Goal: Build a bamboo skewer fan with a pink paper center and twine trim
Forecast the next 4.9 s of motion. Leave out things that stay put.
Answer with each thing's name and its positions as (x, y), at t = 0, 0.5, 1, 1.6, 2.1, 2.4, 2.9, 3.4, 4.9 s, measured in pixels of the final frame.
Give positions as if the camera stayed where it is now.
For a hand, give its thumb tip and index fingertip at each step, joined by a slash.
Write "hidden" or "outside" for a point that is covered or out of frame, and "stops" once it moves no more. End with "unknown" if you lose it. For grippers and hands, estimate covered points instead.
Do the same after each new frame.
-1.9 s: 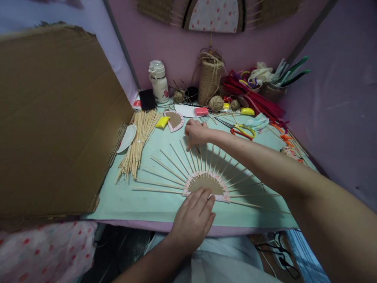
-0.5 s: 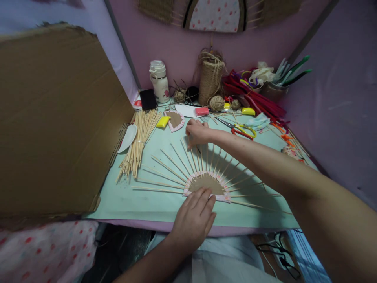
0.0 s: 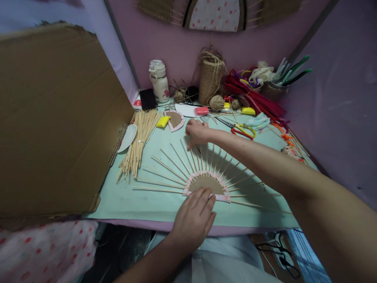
pink polka-dot covered cardboard semicircle: (174, 119) (174, 119) (174, 119) (174, 119) (174, 119) (174, 119) (171, 121) (172, 115) outside
colorful floral hot glue gun: (291, 153) (291, 153) (291, 153) (291, 153) (291, 153) (291, 153) (291, 153) (291, 153) (297, 161)
left hand: (213, 212)/(215, 196) (213, 212)/(215, 197) (213, 211)/(215, 196) (213, 212)/(215, 197) (213, 211)/(215, 197) (212, 211)/(217, 201) (208, 215)/(215, 209) (211, 216)/(215, 210) outside/(241, 241)
right hand: (188, 147)/(188, 136) (188, 147)/(188, 136) (188, 147)/(188, 136) (188, 148)/(188, 136) (186, 143)/(187, 132) (189, 124)/(190, 119) (172, 122)/(183, 118) (177, 109)/(181, 107) (298, 168)/(298, 156)

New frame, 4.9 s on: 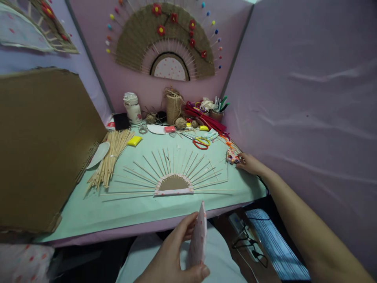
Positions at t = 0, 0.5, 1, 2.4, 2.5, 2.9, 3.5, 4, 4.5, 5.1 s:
pink polka-dot covered cardboard semicircle: (199, 238) (200, 245) (200, 254) (179, 267) (178, 267) (175, 265) (176, 263) (176, 262) (178, 260) (181, 259)
colorful floral hot glue gun: (235, 158) (255, 145) (282, 158) (168, 187) (167, 187) (167, 187) (167, 184) (165, 181) (170, 176) (172, 173)
left hand: (202, 271)/(197, 215) (205, 280)/(202, 220) outside/(202, 225) outside/(195, 232) outside/(193, 231) outside/(192, 230) outside/(191, 230) outside/(191, 229) outside/(191, 229) outside/(192, 230)
right hand: (237, 163)/(236, 155) (254, 153)/(259, 143) (270, 167)/(264, 163) (170, 196)/(176, 201) (170, 196)/(176, 201) (169, 196)/(178, 202) (168, 193)/(180, 198) (165, 189)/(176, 193) (170, 183)/(181, 187) (172, 181)/(179, 182)

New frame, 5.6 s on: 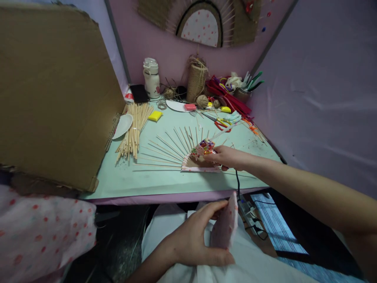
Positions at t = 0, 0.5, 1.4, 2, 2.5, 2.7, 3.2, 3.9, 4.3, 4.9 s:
colorful floral hot glue gun: (204, 150) (209, 149) (216, 149) (221, 150) (223, 151) (224, 152) (228, 155) (231, 158) (231, 159) (232, 161)
left hand: (237, 272)/(227, 202) (235, 266)/(227, 202) (235, 264)/(227, 202) (234, 263)/(226, 202) (234, 262)/(226, 202) (234, 262)/(227, 202) (233, 261)/(227, 202) stops
right hand: (202, 158)/(208, 161) (205, 156)/(214, 160) (214, 157)/(222, 159) (216, 158)/(226, 162) (220, 159)/(229, 163) (221, 162)/(231, 165) (225, 164)/(235, 168) (228, 168)/(235, 170) (229, 169)/(234, 171) (231, 171)/(236, 174)

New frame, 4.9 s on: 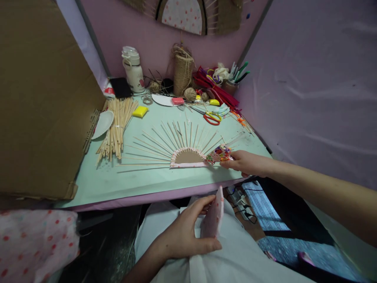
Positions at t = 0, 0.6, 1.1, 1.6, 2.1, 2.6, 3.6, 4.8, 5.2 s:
pink polka-dot covered cardboard semicircle: (213, 215) (187, 176) (190, 177) stops
left hand: (220, 251)/(214, 197) (186, 181)/(185, 161) (190, 183)/(188, 164) (190, 183)/(189, 167) (191, 184)/(188, 166) (191, 184)/(188, 165) (192, 183)/(189, 167) (193, 183)/(188, 164) (191, 183)/(188, 164)

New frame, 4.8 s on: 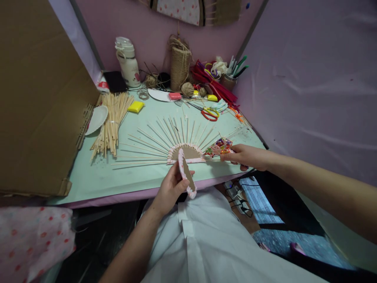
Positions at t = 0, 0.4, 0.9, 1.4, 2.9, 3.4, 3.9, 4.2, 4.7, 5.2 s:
colorful floral hot glue gun: (220, 148) (217, 150) (216, 151) (215, 152) (212, 167) (216, 160) (219, 156) stops
right hand: (217, 157)/(225, 161) (215, 160)/(222, 163) (215, 161)/(219, 164) (215, 162)/(219, 164) (219, 173)/(220, 171) (219, 167)/(219, 167) (219, 166)/(218, 166) (217, 164)/(217, 165) (217, 165)/(220, 168) (217, 165)/(220, 169)

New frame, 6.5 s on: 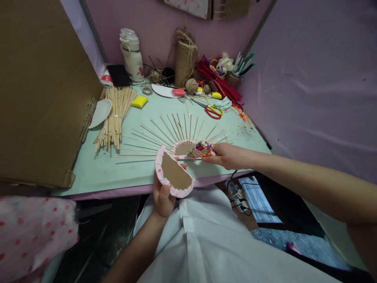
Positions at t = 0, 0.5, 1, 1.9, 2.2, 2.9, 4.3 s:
pink polka-dot covered cardboard semicircle: (173, 173) (174, 172) (195, 147) (189, 127) (193, 130) (205, 134) (194, 145)
colorful floral hot glue gun: (202, 150) (218, 146) (269, 140) (256, 135) (252, 135) (261, 139) (261, 139)
left hand: (166, 183)/(168, 158) (169, 180)/(169, 157) (197, 163)/(193, 137) (184, 101)/(199, 113) (185, 104)/(199, 117) (198, 146)/(196, 114) (180, 156)/(189, 130)
right hand: (202, 160)/(212, 163) (217, 156)/(229, 159) (264, 146)/(262, 154) (261, 139)/(260, 138) (258, 138)/(262, 130) (217, 131)/(215, 130) (203, 153)/(202, 140)

